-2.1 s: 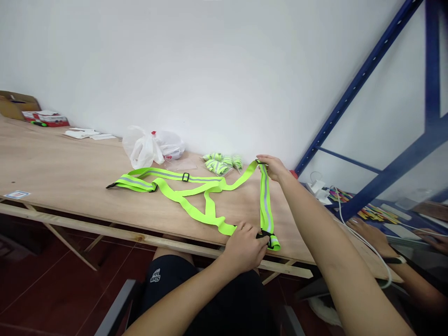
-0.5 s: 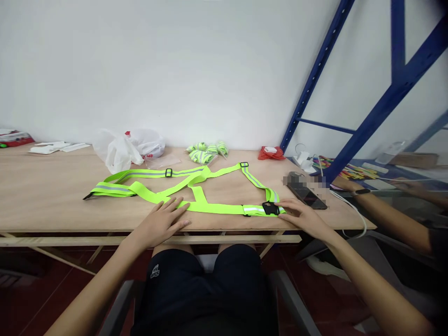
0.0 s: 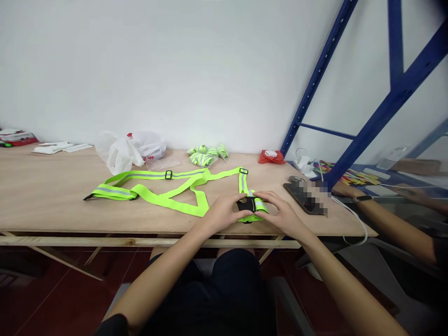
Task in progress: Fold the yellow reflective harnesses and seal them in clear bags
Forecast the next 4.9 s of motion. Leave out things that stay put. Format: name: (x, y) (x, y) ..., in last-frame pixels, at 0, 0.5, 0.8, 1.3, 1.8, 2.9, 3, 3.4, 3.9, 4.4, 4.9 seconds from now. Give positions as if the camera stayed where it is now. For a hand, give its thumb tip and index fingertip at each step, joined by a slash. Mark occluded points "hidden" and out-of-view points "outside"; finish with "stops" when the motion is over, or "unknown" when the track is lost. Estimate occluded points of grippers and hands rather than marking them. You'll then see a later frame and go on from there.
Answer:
yellow reflective harness: (195, 189) (191, 189) (190, 190) (196, 194) (195, 201) (198, 201) (198, 200) (202, 197) (216, 195) (213, 195) (210, 195)
left hand: (249, 212)/(250, 194) (221, 212)/(223, 197) (203, 215)/(207, 200) (213, 227)/(213, 214) (118, 201)/(117, 193) (105, 206)/(92, 204) unknown
right hand: (256, 209)/(252, 193) (245, 217)/(245, 195) (242, 221)/(237, 207) (262, 219)/(250, 207) (264, 211)/(263, 192) (241, 221)/(234, 213) (241, 221)/(234, 213) (240, 222)/(233, 212) (240, 222)/(233, 212) (240, 220)/(233, 213) (233, 211)/(232, 213)

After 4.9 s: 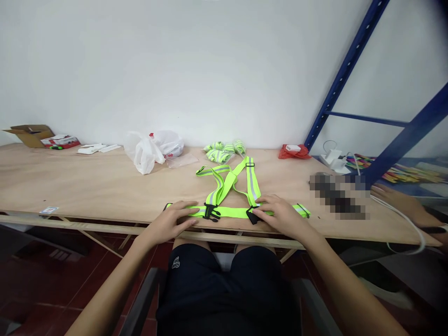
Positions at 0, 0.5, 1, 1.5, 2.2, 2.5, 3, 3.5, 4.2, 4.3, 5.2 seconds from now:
left hand: (197, 221)/(204, 210) (216, 234)/(222, 212) (212, 232)/(222, 213) (208, 233)/(223, 213) (208, 232)/(222, 212) (208, 232)/(222, 212) (213, 232)/(222, 212) (214, 233)/(222, 212) (215, 234)/(223, 214) (215, 234)/(223, 214) (217, 231)/(222, 212)
right hand: (254, 209)/(252, 211) (206, 171)/(200, 166) (210, 147)/(209, 147) (227, 143)/(228, 146) (220, 155)/(227, 158) (223, 152)/(224, 150) (222, 158)/(225, 159) unknown

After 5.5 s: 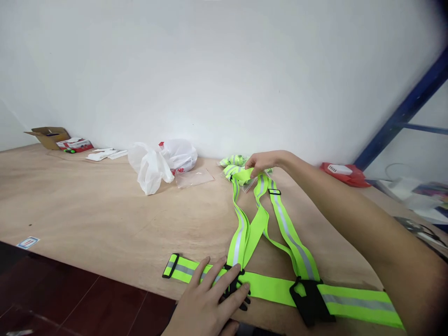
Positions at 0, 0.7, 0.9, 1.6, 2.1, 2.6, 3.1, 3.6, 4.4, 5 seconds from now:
yellow reflective harness: (258, 235) (255, 233) (253, 233) (258, 246) (266, 245) (269, 253) (268, 254) (270, 255) (278, 259) (284, 267)
left hand: (235, 315)/(249, 286) (231, 311)/(249, 285) (230, 311)/(249, 285) (238, 327)/(246, 280) (233, 309)/(242, 279) (248, 299)/(250, 271) (229, 302)/(232, 272) (238, 278)/(234, 250) (273, 306)/(266, 276) (286, 332)/(279, 295)
right hand: (251, 178)/(252, 175) (247, 170)/(244, 171) (247, 172)/(241, 171) (328, 272)/(315, 261) (332, 326)/(314, 282) (322, 318)/(314, 292) (342, 317)/(331, 288) (341, 311)/(326, 277) (335, 314)/(321, 281) outside/(323, 300)

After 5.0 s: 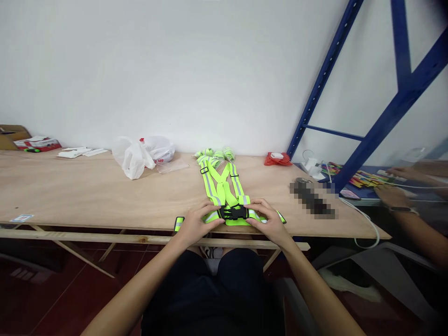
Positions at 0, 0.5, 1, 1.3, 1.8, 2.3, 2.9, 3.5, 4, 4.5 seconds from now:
yellow reflective harness: (225, 194) (225, 195) (225, 196) (225, 196) (224, 197) (224, 196) (225, 196) (224, 197) (223, 199) (218, 200)
left hand: (223, 218)/(223, 208) (224, 222)/(222, 210) (225, 223)/(223, 211) (226, 223)/(223, 210) (225, 223)/(222, 210) (226, 224)/(223, 210) (227, 226)/(223, 212) (222, 229)/(222, 212) (209, 231)/(218, 215) (197, 229)/(204, 216)
right hand: (247, 217)/(244, 207) (245, 220)/(243, 211) (242, 222)/(241, 213) (241, 222)/(240, 213) (240, 223)/(238, 214) (239, 224)/(239, 214) (239, 225)/(237, 214) (242, 227)/(239, 209) (247, 230)/(241, 209) (248, 230)/(247, 214)

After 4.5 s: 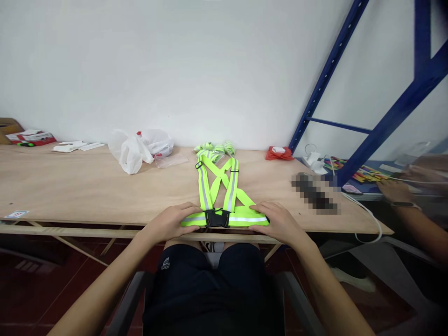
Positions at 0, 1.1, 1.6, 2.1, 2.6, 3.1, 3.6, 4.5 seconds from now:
left hand: (197, 225)/(205, 212) (174, 197)/(174, 187) (171, 205)/(174, 192) (168, 218)/(175, 205) (167, 220)/(173, 210) (167, 219)/(174, 209) (180, 184)/(184, 180) unknown
right hand: (250, 226)/(248, 210) (269, 206)/(266, 192) (278, 202)/(271, 188) (279, 217)/(270, 210) (274, 223)/(266, 216) (282, 223)/(274, 215) (277, 223)/(269, 217) (276, 223)/(269, 215)

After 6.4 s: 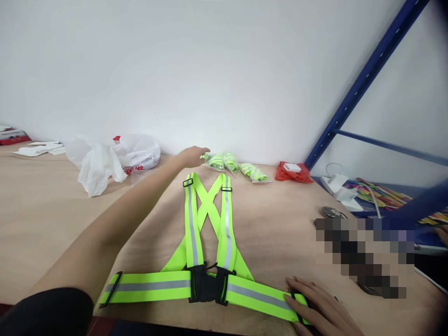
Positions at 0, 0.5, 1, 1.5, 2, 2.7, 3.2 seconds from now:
bagged folded yellow harness: (209, 157) (196, 157) stops
left hand: (204, 160)/(210, 151) (192, 187)/(196, 185) (200, 183)/(200, 184) (205, 179)/(207, 181) (204, 183)/(206, 183) (230, 192)/(235, 190) (218, 180)/(221, 180)

